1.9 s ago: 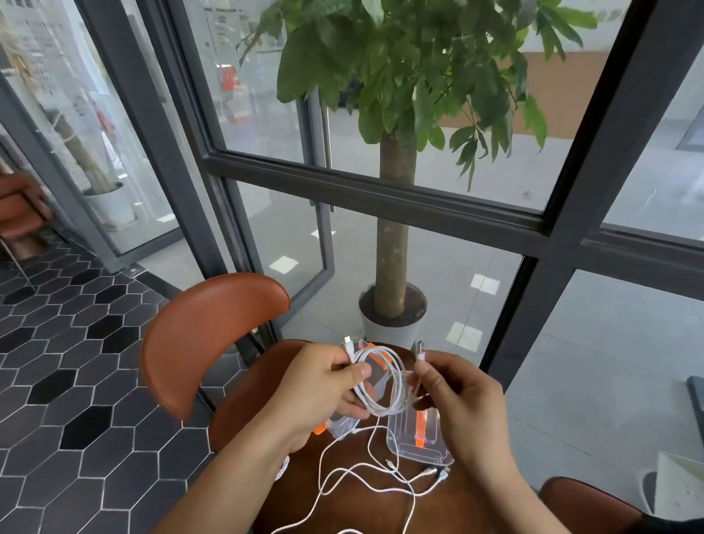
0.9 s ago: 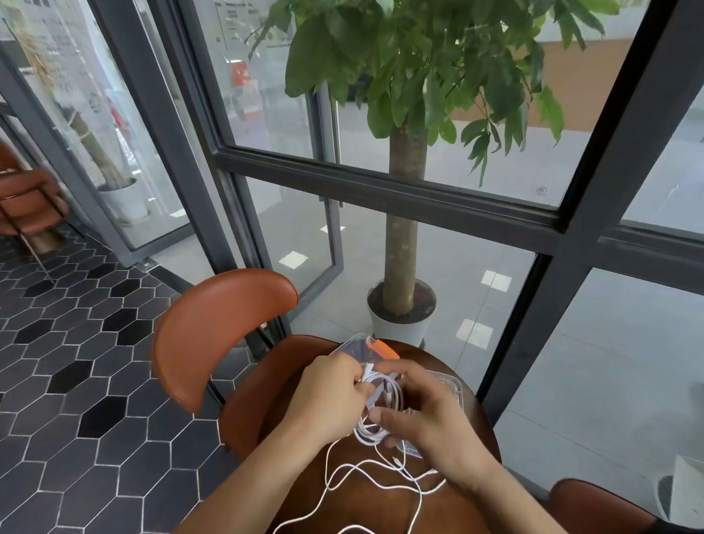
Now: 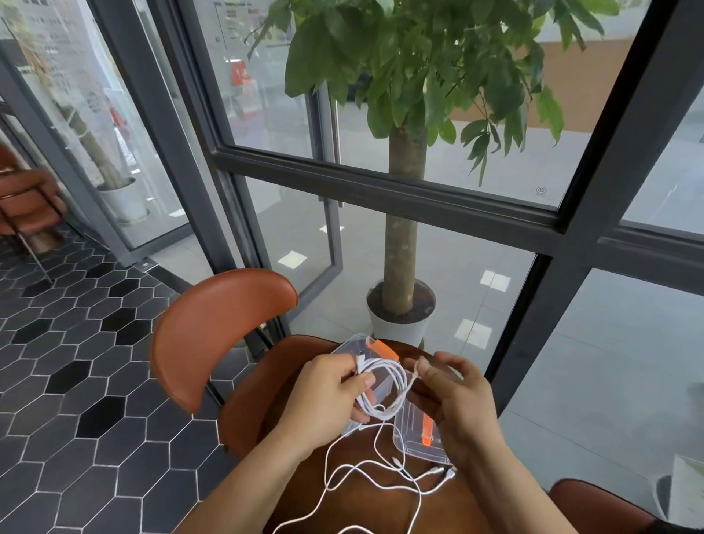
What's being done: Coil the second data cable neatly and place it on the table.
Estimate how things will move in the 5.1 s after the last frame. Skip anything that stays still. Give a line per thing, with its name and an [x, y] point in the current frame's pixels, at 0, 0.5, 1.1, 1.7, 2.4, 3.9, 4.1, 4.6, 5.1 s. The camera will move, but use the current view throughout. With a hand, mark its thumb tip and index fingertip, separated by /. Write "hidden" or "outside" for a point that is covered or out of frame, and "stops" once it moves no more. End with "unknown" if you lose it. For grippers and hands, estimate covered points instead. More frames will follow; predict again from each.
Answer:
white data cable: [383, 389] [390, 403] [380, 396] [375, 395] [363, 402] [269, 493] [274, 495] stops
left hand: [367, 372]/[374, 384] [380, 379]/[383, 397] [365, 373]/[371, 371] [365, 375]/[380, 378] [348, 382]/[359, 380] [259, 507]/[261, 489] [262, 505]/[266, 489] [262, 502]/[267, 484] [257, 496]/[256, 478]
right hand: [419, 363]/[428, 356] [395, 400]/[387, 392] [390, 399]/[389, 375] [384, 386]/[388, 370] [376, 390]/[378, 380] [274, 484]/[277, 479] [280, 484]/[281, 480] [286, 481]/[287, 481] [301, 475]/[299, 468]

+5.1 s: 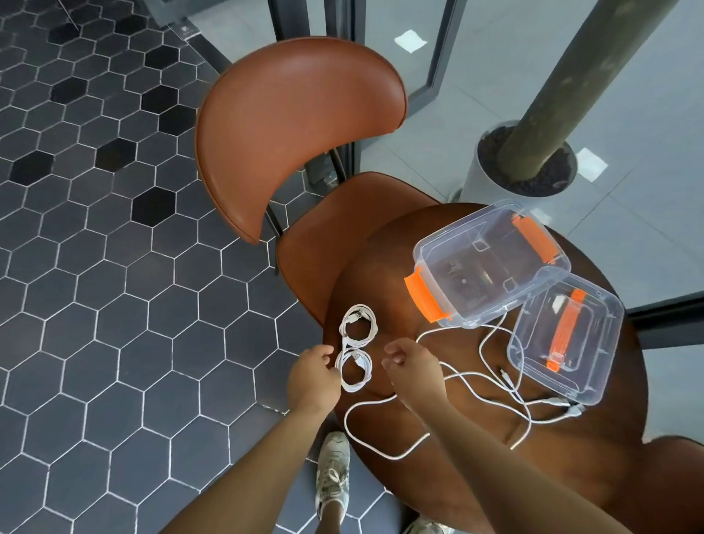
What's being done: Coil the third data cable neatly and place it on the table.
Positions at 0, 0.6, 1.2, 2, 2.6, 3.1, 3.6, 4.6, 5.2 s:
white data cable: [451, 377] [451, 377] [457, 416] [577, 460] [650, 407] outside [631, 395] outside [583, 383]
left hand: [331, 365]/[330, 344] [447, 432]/[437, 409] [477, 434]/[475, 412] [677, 378]/outside outside unknown
right hand: [389, 361]/[385, 350] [516, 451]/[505, 438] [541, 438]/[538, 440] outside unknown

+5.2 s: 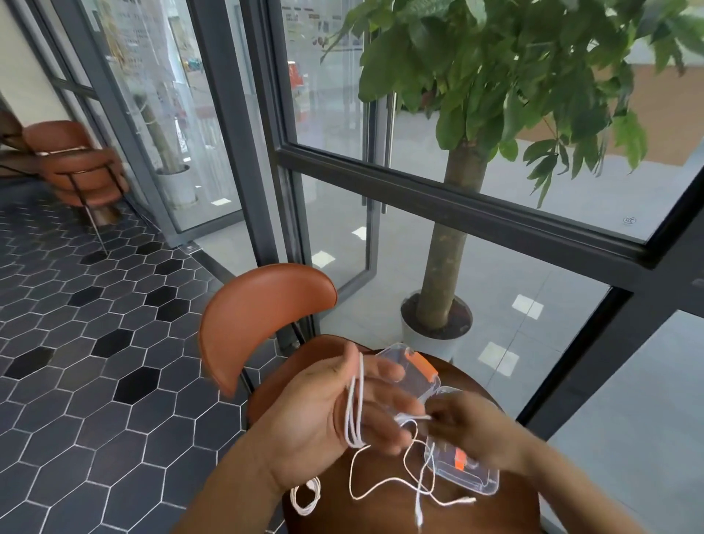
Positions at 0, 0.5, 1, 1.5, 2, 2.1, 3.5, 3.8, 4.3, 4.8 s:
white data cable: [356, 407] [370, 396] [376, 403] [385, 434] [388, 385] [392, 384] [429, 361] [417, 358] [444, 377] [433, 388]
left hand: [362, 345]/[406, 373] [361, 349]/[397, 347] [354, 326]/[383, 345] [412, 399]/[431, 439] [369, 335]/[417, 342] [370, 329]/[418, 336] [411, 365]/[425, 362] [401, 355]/[417, 367] [429, 373]/[440, 383] [415, 383]/[420, 386]
right hand: [420, 425]/[431, 439] [385, 390]/[372, 392] [387, 471]/[388, 460] [418, 365]/[423, 368] [408, 417]/[385, 385] [410, 421]/[401, 402] [450, 379]/[436, 390] [444, 386]/[437, 386] [459, 393]/[444, 389] [472, 384]/[433, 386]

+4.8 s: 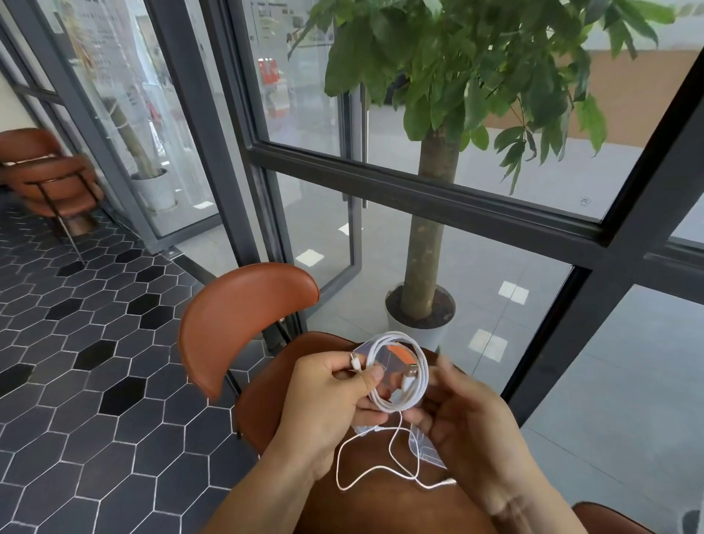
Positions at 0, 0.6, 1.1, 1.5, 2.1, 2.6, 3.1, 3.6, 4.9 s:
white data cable: [396, 372] [399, 367] [396, 369] [392, 367] [372, 365] [365, 371] [376, 378] [371, 389] [351, 396]
left hand: [378, 369]/[384, 371] [375, 361]/[370, 327] [378, 400]/[385, 336] [370, 354]/[372, 317] [353, 360]/[367, 358] [345, 367]/[359, 354] [365, 382]/[380, 352] [365, 383]/[353, 338] [342, 384]/[339, 381]
right hand: [432, 365]/[396, 370] [413, 388]/[417, 350] [394, 390]/[404, 354] [393, 388]/[404, 355] [384, 389]/[383, 380] [400, 385]/[395, 388] [396, 396]/[396, 396] [390, 406]/[392, 408] [364, 414]/[363, 387]

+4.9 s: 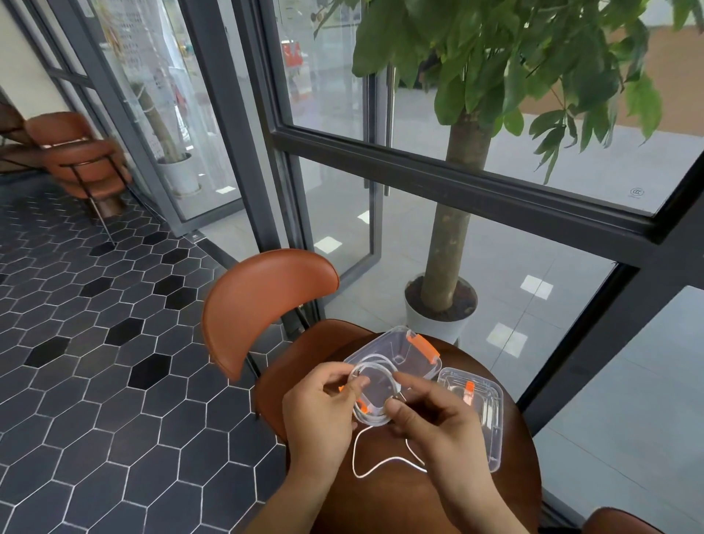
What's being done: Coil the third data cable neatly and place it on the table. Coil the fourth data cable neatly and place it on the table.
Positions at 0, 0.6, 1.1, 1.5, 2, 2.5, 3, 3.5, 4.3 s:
white data cable: [375, 390] [383, 393] [380, 388] [379, 396] [380, 415] [344, 444] [319, 514] [324, 500] [331, 494]
left hand: [364, 376]/[362, 374] [364, 374]/[370, 378] [357, 382]/[376, 382] [362, 389]/[370, 396] [362, 406]/[374, 406] [339, 453]/[339, 437] outside/[319, 529] [315, 526]/[320, 522] [324, 500]/[321, 478]
right hand: [388, 409]/[388, 382] [402, 401]/[404, 397] [407, 398]/[411, 385] [398, 413]/[394, 393] [394, 431]/[394, 414] [365, 453]/[360, 441] [339, 520]/[332, 521] [342, 504]/[343, 507] [383, 490]/[380, 484]

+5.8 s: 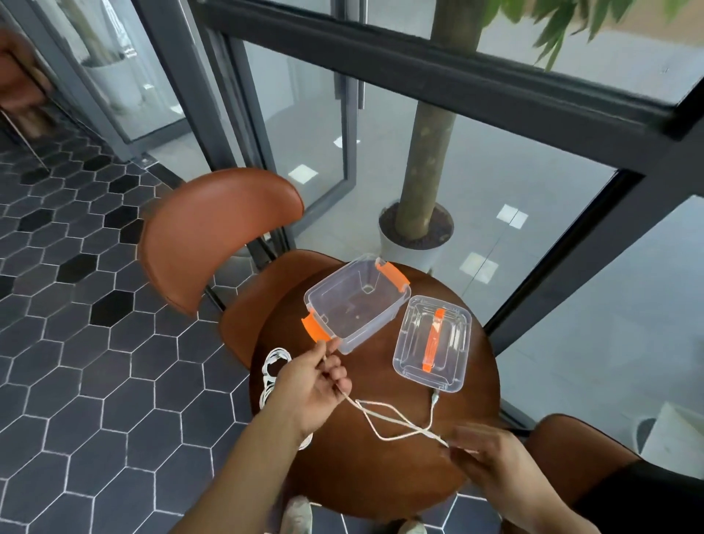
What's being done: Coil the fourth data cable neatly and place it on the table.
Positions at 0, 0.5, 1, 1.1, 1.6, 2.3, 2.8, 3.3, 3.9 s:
white data cable: [391, 418] [375, 402] [359, 371] [329, 360] [320, 339] [312, 346] [299, 310] [335, 370] [305, 302]
left hand: [326, 341]/[346, 344] [326, 322]/[354, 359] [345, 330]/[366, 354] [325, 311]/[362, 327] [300, 279]/[355, 271] [331, 310]/[356, 331] [251, 233]/[317, 258] [318, 272]/[384, 386] [235, 243]/[330, 257]
right hand: [444, 452]/[438, 448] [404, 404]/[416, 411] [357, 311]/[370, 348] [333, 338]/[336, 366] [331, 382]/[354, 410] [343, 297]/[372, 322] [318, 381]/[300, 380] [343, 302]/[360, 299] [322, 371]/[326, 360]

